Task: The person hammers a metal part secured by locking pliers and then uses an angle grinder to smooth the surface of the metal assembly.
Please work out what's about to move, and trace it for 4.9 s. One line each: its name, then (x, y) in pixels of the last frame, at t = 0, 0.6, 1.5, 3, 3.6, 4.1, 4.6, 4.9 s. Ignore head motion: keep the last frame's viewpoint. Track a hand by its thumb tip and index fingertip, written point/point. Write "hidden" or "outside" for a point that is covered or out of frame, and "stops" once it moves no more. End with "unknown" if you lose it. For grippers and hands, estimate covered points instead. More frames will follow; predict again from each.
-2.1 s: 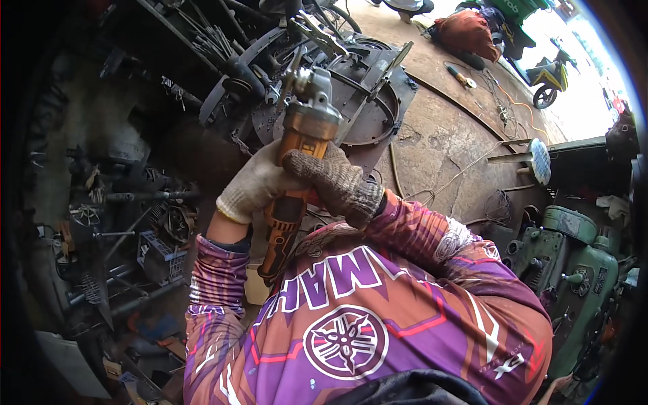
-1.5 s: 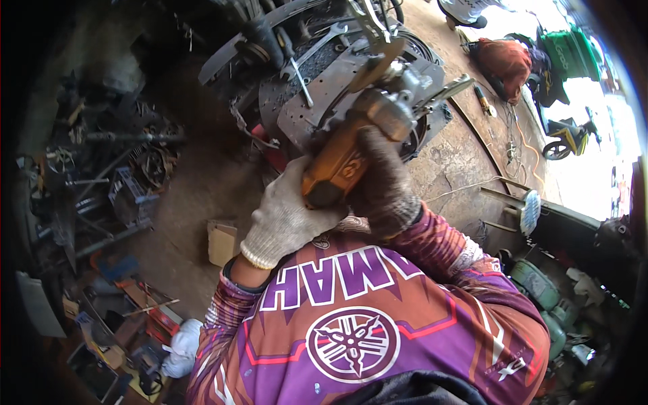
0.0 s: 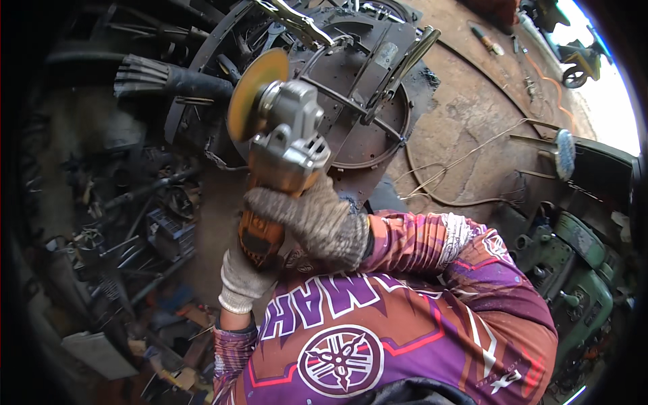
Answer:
orange angle grinder: (281, 167) (276, 196) (273, 194) (274, 198) (277, 198) (277, 194) (278, 189) (278, 189)
left hand: (277, 260)/(238, 214) (278, 279)/(235, 238) (278, 286)/(232, 243) (278, 291)/(232, 248) (278, 290)/(241, 250) (282, 287)/(231, 244) (287, 285)/(231, 242) (278, 284)/(235, 242)
right hand: (255, 197)/(263, 156) (266, 224)/(257, 184) (266, 219)/(258, 181) (268, 224)/(258, 183) (268, 224)/(261, 186) (269, 220)/(259, 185) (269, 211)/(259, 176) (267, 209)/(258, 176)

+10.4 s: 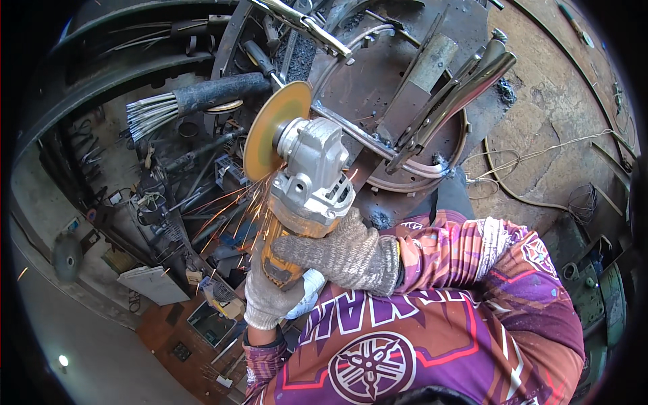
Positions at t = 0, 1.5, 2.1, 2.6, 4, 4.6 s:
orange angle grinder: (306, 200) (293, 211) (290, 186) (384, 266) (544, 119) (456, 85)
left hand: (312, 277)/(264, 237) (306, 281)/(262, 248) (307, 260)/(281, 251) (337, 289)/(326, 250) (532, 207)/(510, 193) (487, 147)/(476, 147)
right hand: (278, 246)/(281, 202) (269, 267)/(264, 212) (257, 261)/(279, 181) (390, 291)/(395, 240) (560, 95)/(526, 87) (587, 170)/(587, 176)

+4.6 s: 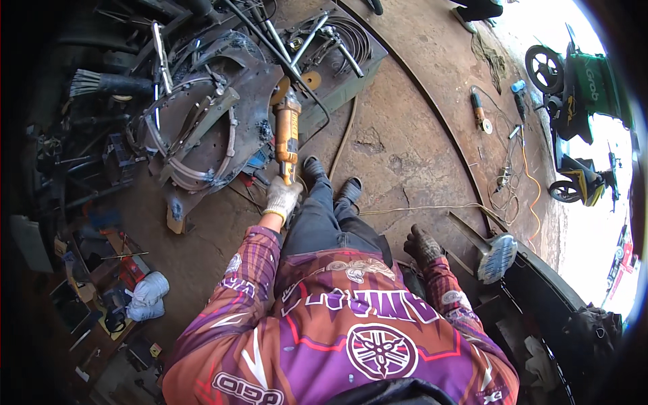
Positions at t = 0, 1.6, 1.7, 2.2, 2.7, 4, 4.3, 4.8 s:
orange angle grinder: (288, 132) hidden hidden hidden hidden (258, 40) (258, 40) hidden
metal-handled hammer: (346, 55) (346, 55) (346, 55) (346, 55) (346, 55) (346, 55) (343, 45) (386, 22)
left hand: (296, 186)/(289, 185) (295, 213)/(297, 205) (255, 225)/(263, 215) (148, 160)/(141, 152) (158, 141)/(151, 129) (143, 156)/(140, 148) (150, 149)/(146, 139) (163, 140)/(157, 130)
right hand: (413, 226)/(413, 231) (397, 174)/(400, 180) (395, 159)/(398, 165) outside outside (349, 81)/(363, 80) (346, 62)/(353, 69) (386, 47)/(391, 52)

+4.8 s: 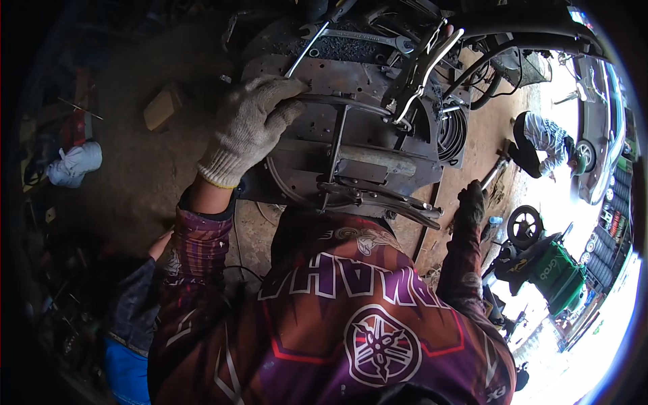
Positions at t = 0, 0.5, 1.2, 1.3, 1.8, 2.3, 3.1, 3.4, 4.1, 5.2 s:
metal-handled hammer: (492, 174) (519, 83) (413, 41) (391, 100) (397, 72) (392, 74) (435, 128) (436, 126) (409, 88) (369, 46)
left hand: (296, 107)/(299, 86) (292, 111)/(294, 93) (299, 111)/(297, 90) (298, 113)/(297, 91) (299, 113)/(298, 93) (310, 110)/(309, 89) (301, 113)/(310, 91) (303, 114)/(315, 91) (289, 123)/(285, 90) (282, 120)/(283, 97)
right hand: (472, 180)/(470, 183) (516, 160)/(520, 129) (464, 118)/(469, 63) (454, 157)/(451, 100) (447, 155)/(445, 96) (452, 154)/(443, 81) (477, 205)/(472, 152) (482, 197)/(482, 143) (473, 175)/(469, 116) (434, 126)/(427, 67)

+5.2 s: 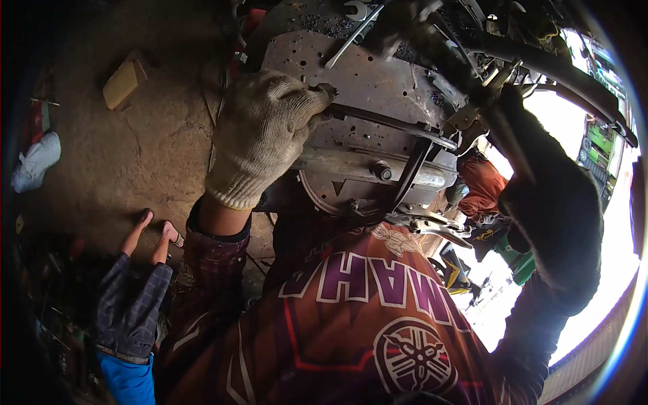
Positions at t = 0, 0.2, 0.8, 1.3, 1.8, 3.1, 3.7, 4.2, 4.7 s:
metal-handled hammer: (464, 79) (456, 95) (435, 132) (463, 82) (452, 90) (448, 117) (481, 83) (424, 126) (518, 118)
left hand: (316, 120)/(325, 95) (311, 118)/(323, 97) (304, 117)/(321, 98) (300, 118)/(313, 101) (309, 112)/(322, 94) (313, 116)/(315, 95) (297, 110)/(304, 85) (315, 120)/(317, 99) (328, 116)/(337, 90)
right hand: (511, 193)/(506, 121) (501, 194)/(491, 117) (490, 216)/(482, 156) (501, 202)/(491, 127) (489, 205)/(479, 126) (496, 215)/(486, 149) (500, 169)/(491, 101) (484, 209)/(470, 149) (534, 199)/(534, 150)

